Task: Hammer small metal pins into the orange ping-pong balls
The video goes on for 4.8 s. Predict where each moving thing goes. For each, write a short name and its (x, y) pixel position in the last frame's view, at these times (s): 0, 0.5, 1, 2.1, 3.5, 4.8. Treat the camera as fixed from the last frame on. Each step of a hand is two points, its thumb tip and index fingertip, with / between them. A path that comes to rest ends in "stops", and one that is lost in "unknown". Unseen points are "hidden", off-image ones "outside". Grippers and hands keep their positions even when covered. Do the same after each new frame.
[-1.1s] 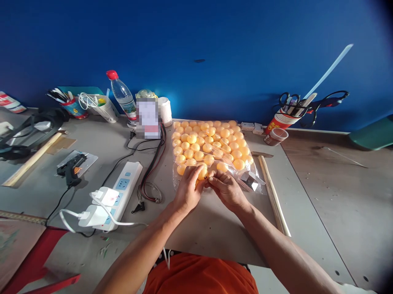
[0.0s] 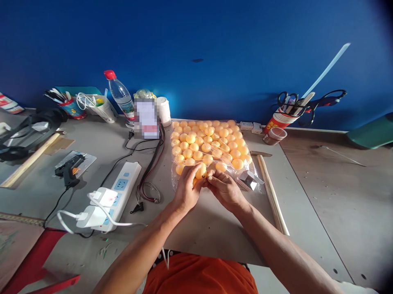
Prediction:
orange ping-pong ball with black logo: (201, 170) (201, 171) (202, 173) (202, 173) (202, 172) (194, 166)
left hand: (202, 177)/(203, 165) (201, 178)/(203, 166) (202, 178)/(204, 166) (203, 177)/(203, 166) (206, 177)/(203, 164) (197, 170)/(193, 158)
right hand: (209, 177)/(208, 178) (208, 177)/(208, 180) (207, 176)/(210, 178) (208, 172)/(205, 172) (209, 172)/(203, 170) (202, 182)/(192, 182)

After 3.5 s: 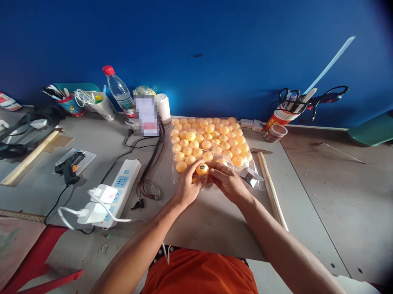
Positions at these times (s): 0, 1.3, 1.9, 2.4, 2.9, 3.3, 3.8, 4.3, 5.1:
orange ping-pong ball with black logo: (202, 169) (194, 163) (197, 166) (198, 166) (199, 167) (200, 167) stops
left hand: (206, 174)/(203, 161) (197, 167)/(193, 156) (200, 170)/(197, 157) (201, 171)/(198, 158) (202, 172)/(199, 159) (202, 172)/(199, 160) (202, 172)/(200, 160) (202, 173)/(201, 160) (204, 175)/(204, 162)
right hand: (209, 169)/(203, 167) (202, 179)/(192, 179) (223, 175)/(215, 168) (220, 176)/(215, 178) (223, 180)/(219, 182) (219, 180)/(215, 184) (215, 179)/(212, 183) (215, 173)/(212, 177) (215, 173)/(215, 173)

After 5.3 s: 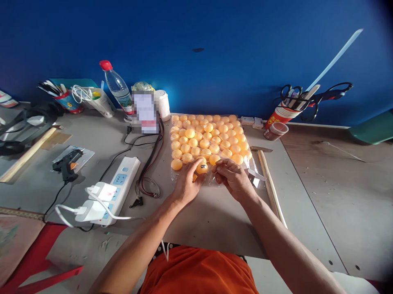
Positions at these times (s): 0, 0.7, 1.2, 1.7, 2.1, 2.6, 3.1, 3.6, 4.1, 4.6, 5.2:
right hand: (216, 167)/(218, 166) (214, 169)/(216, 170) (212, 172)/(214, 173) (211, 172)/(213, 174) (212, 172)/(213, 174) (211, 172)/(212, 174) (210, 172)/(212, 175) (210, 173)/(213, 175) (209, 173)/(212, 174) (209, 172)/(214, 174) (211, 166)/(210, 170)

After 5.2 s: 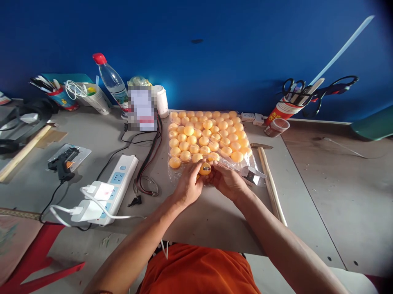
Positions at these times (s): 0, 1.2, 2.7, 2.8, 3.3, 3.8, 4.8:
orange ping-pong ball with black logo: (205, 169) (205, 169) (197, 164) stops
small white cardboard pin box: (253, 176) (253, 176) (253, 176) (253, 176) (251, 176) (254, 176) (215, 175)
left hand: (203, 174)/(208, 158) (206, 175)/(210, 161) (200, 168)/(199, 154) stops
right hand: (210, 163)/(210, 168) (207, 168)/(205, 168) (206, 177)/(200, 179) (208, 178)/(200, 178) (251, 180)/(250, 163) (255, 183)/(254, 173) (220, 181)/(217, 172)

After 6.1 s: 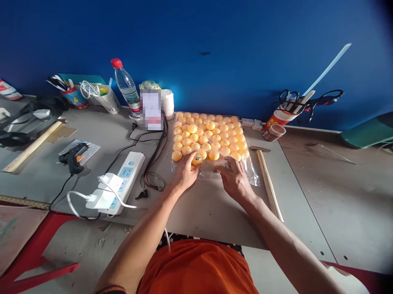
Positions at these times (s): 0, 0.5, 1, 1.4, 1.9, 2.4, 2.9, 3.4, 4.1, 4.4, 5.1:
orange ping-pong ball with black logo: (197, 158) (197, 159) (198, 160) (201, 163) (208, 169) (210, 172) (210, 173) (209, 173) (207, 170) stops
small white cardboard pin box: (220, 165) (219, 170) (220, 168) (218, 169) (219, 173) (221, 170) (219, 171) (219, 170) (220, 169) (220, 168) (222, 167)
left hand: (198, 164)/(200, 152) (199, 163)/(200, 152) (201, 164)/(202, 153) (205, 167)/(204, 154) (211, 174)/(213, 161) (211, 177)/(215, 165) (209, 179)/(214, 167) (210, 180)/(215, 166) (210, 175)/(212, 164) (209, 174)/(210, 162) (207, 173)/(210, 161)
right hand: (225, 172)/(215, 169) (219, 172)/(219, 165) (220, 172)/(216, 162) (215, 170)/(214, 164) (224, 162)/(222, 170) (222, 163)/(218, 163) (225, 168)/(220, 157) (220, 178)/(214, 165) (216, 175)/(216, 157) (216, 175)/(216, 159) (219, 170)/(219, 157)

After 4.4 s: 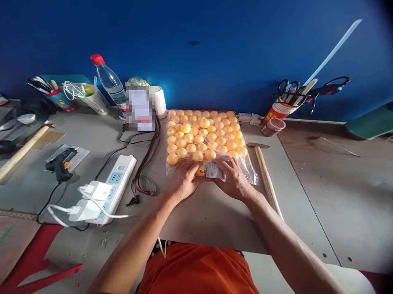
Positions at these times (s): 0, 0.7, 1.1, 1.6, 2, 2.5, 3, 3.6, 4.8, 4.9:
small white cardboard pin box: (214, 170) (217, 168) (219, 166) (217, 168) (221, 167) (227, 166) (215, 167) (216, 167) (225, 192) (219, 206)
right hand: (211, 177)/(210, 160) (214, 171)/(214, 157) (216, 168)/(215, 159) (211, 173)/(213, 159) unknown

